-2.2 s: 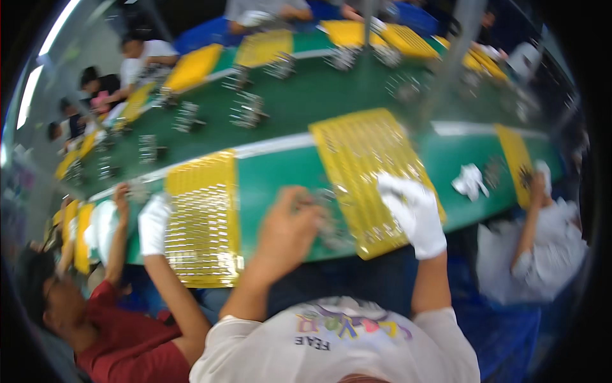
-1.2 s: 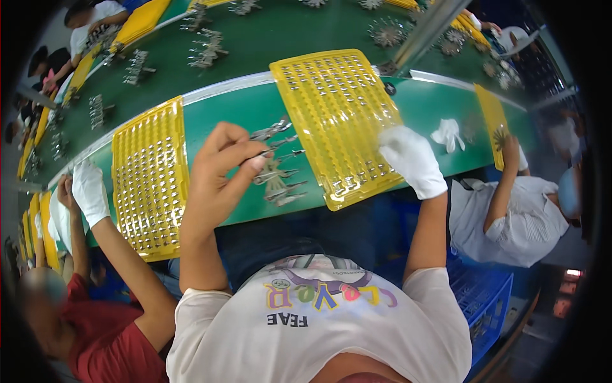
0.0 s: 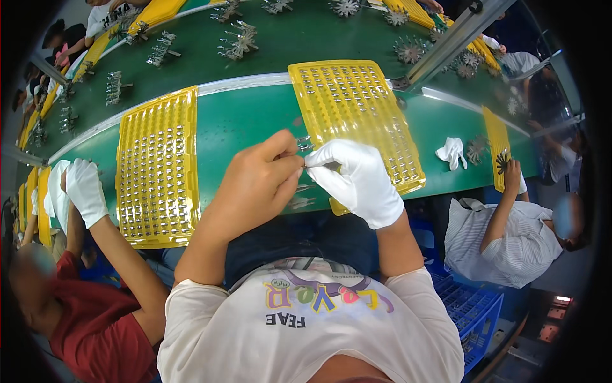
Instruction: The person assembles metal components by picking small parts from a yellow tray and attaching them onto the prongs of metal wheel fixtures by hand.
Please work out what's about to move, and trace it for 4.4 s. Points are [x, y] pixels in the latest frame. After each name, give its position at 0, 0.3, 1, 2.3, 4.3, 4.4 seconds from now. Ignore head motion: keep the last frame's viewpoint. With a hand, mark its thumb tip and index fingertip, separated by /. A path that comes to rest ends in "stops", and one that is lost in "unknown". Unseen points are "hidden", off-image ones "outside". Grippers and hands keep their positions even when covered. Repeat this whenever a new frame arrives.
pronged metal wheel fixture: [298, 174] [306, 163] [291, 162] [305, 162] [306, 149] [306, 149]
left hand: [297, 170]/[300, 163] [301, 184]/[303, 160] [277, 157]/[284, 146] [296, 168]/[298, 150] [300, 156]/[307, 144] [299, 156]/[307, 144]
right hand: [317, 170]/[316, 163] [317, 159]/[318, 148] [397, 158]/[398, 158] [314, 160]/[316, 151] [329, 152]/[329, 141] [330, 152]/[329, 142]

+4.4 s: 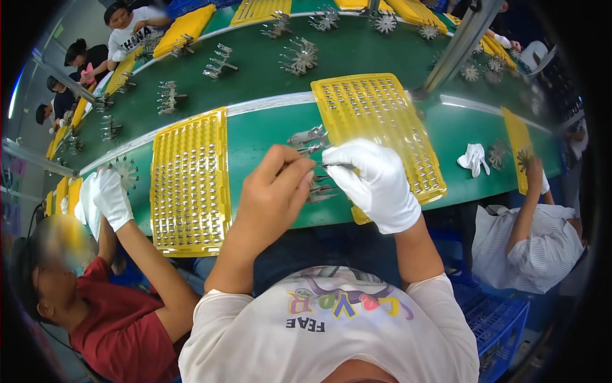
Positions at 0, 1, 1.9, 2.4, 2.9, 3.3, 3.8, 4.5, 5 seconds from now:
pronged metal wheel fixture: [312, 168] [320, 149] [307, 198] [308, 196] [305, 170] [316, 169] [284, 168] [300, 175] [307, 183]
small shiny metal part: hidden hidden hidden hidden hidden hidden hidden [357, 173] [313, 177]
left hand: [306, 175]/[312, 163] [322, 164]/[322, 155] [175, 139]/[174, 134] [170, 140]/[168, 138] [318, 194]/[315, 175] [313, 195]/[315, 184] [275, 167]/[277, 160] [293, 174]/[297, 164] [299, 184]/[301, 176]
right hand: [336, 169]/[333, 159] [327, 175]/[331, 159] [327, 180]/[331, 176] [327, 179]/[331, 174] [331, 166]/[334, 162] [322, 173]/[321, 166] [409, 179]/[408, 177] [359, 176]/[362, 168] [322, 180]/[318, 170]

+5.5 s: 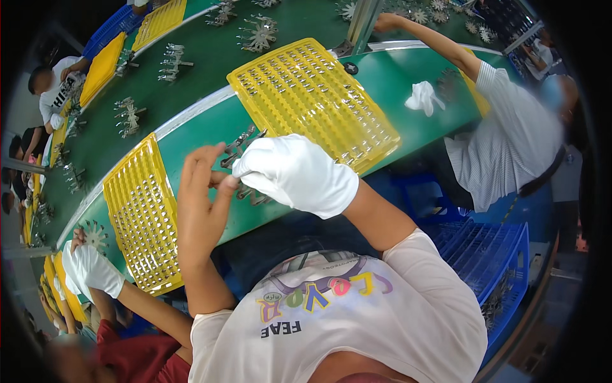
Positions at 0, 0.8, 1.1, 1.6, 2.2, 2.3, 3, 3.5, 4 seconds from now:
pronged metal wheel fixture: [247, 170] [223, 172] [233, 169] [240, 172] [240, 177] [238, 174] [249, 167] [211, 176] [215, 183]
small shiny metal part: hidden hidden [261, 147] [249, 162] [246, 171] [240, 169] hidden hidden hidden
left hand: [232, 179]/[225, 147] [217, 171]/[216, 162] [230, 171]/[229, 165] [234, 176]/[236, 167] [236, 180]/[238, 172] [236, 179]/[237, 172] [252, 194]/[247, 182] [209, 187]/[202, 177] [211, 186]/[208, 178]
right hand: [249, 180]/[246, 173] [315, 83]/[319, 81] [269, 148]/[262, 140] [258, 161]/[254, 154] [258, 170]/[250, 161] [247, 170]/[245, 162] [255, 148]/[253, 142] [323, 92]/[324, 90] [254, 160]/[246, 152]

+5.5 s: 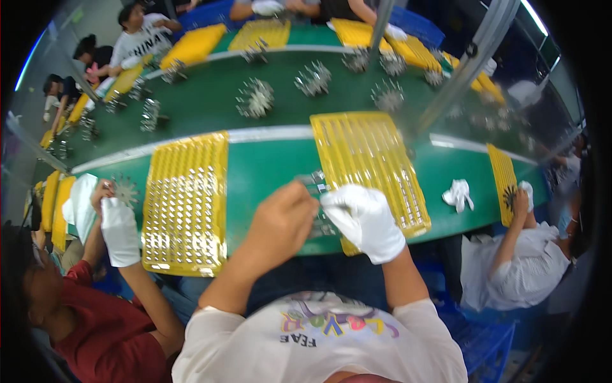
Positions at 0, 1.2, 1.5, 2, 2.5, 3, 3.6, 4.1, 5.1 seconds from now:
pronged metal wheel fixture: [318, 206] [292, 199] [296, 200] [318, 200] [323, 201] [313, 187] [274, 101] [245, 94] [307, 102]
left hand: [313, 212]/[317, 205] [283, 204]/[290, 194] [290, 202]/[294, 193] [315, 199]/[315, 190] [317, 205]/[322, 196] [301, 186]/[301, 181] [253, 113]/[250, 113] [244, 103]/[241, 102] [260, 73]/[245, 72]
right hand: [329, 208]/[330, 203] [374, 156]/[374, 155] [380, 157]/[380, 157] [352, 194]/[347, 184] [342, 196]/[341, 188] [338, 186]/[337, 165] [312, 220]/[307, 208] [308, 226]/[306, 218] [299, 225]/[297, 218]

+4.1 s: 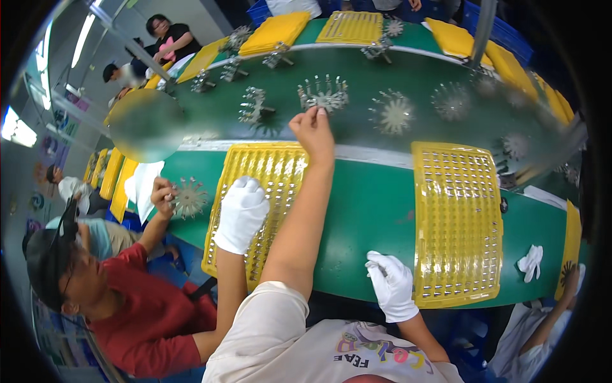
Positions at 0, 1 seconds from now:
pronged metal wheel fixture: [323, 97] [395, 118]
left hand: [322, 109]/[318, 107] [339, 77]/[322, 73]

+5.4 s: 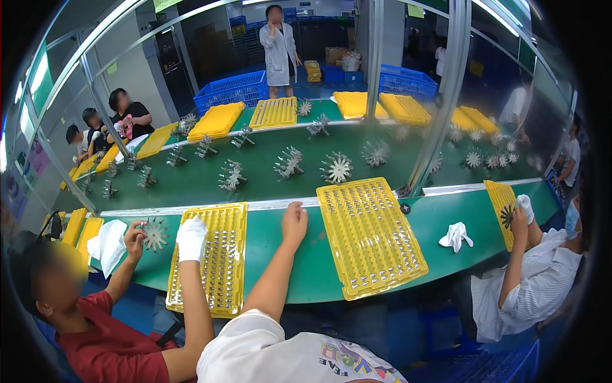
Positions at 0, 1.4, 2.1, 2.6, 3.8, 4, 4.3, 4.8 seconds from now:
pronged metal wheel fixture: hidden [311, 245] [300, 248] [297, 256] [318, 260] [323, 256] [325, 263] [317, 260]
left hand: [304, 209]/[301, 202] [290, 240]/[296, 223] [295, 258]/[289, 242] [285, 257]/[288, 252] [317, 262]/[320, 256] [321, 264]/[324, 253] [316, 271]/[319, 262] [306, 258]/[313, 251]

